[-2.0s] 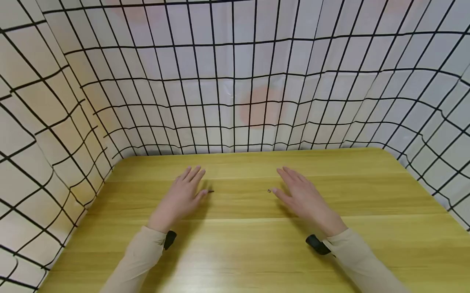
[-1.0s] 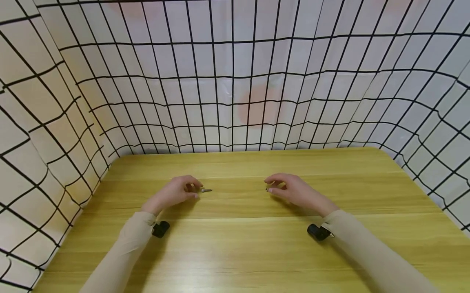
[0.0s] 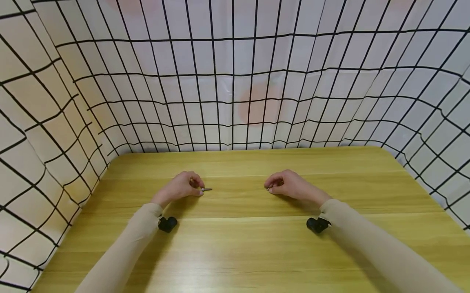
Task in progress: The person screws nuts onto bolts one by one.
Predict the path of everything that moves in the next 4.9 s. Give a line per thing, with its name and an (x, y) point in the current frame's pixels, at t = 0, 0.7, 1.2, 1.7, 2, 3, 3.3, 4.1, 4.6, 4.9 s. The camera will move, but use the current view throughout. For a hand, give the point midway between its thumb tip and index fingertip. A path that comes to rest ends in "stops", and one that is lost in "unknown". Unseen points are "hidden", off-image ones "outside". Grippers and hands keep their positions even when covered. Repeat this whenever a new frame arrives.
small metal bolt: (206, 190) (207, 190) (208, 186) (210, 179) (211, 179) (213, 170) (213, 168) (216, 169) (220, 168) (224, 167)
small metal nut: (268, 188) (268, 188) (267, 188) (268, 188) (268, 188) (265, 174) (264, 169) (254, 167) (250, 167) (248, 167)
left hand: (213, 189) (214, 188) (214, 185) (217, 180) (218, 178) (218, 170) (218, 169) (221, 169) (225, 168) (230, 168)
right hand: (275, 187) (275, 188) (275, 188) (275, 188) (275, 187) (273, 175) (272, 170) (262, 167) (258, 167) (256, 167)

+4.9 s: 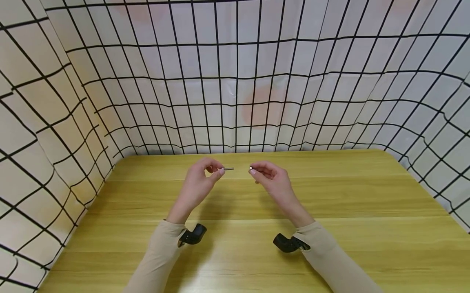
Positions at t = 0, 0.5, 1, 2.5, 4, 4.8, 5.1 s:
small metal bolt: (228, 168) (232, 170) (235, 171) (240, 173) stops
small metal nut: (251, 168) (246, 168) (241, 171) (247, 173) stops
left hand: (233, 169) (236, 170) (239, 171) (245, 173) stops
right hand: (259, 168) (254, 168) (249, 170) (255, 175) stops

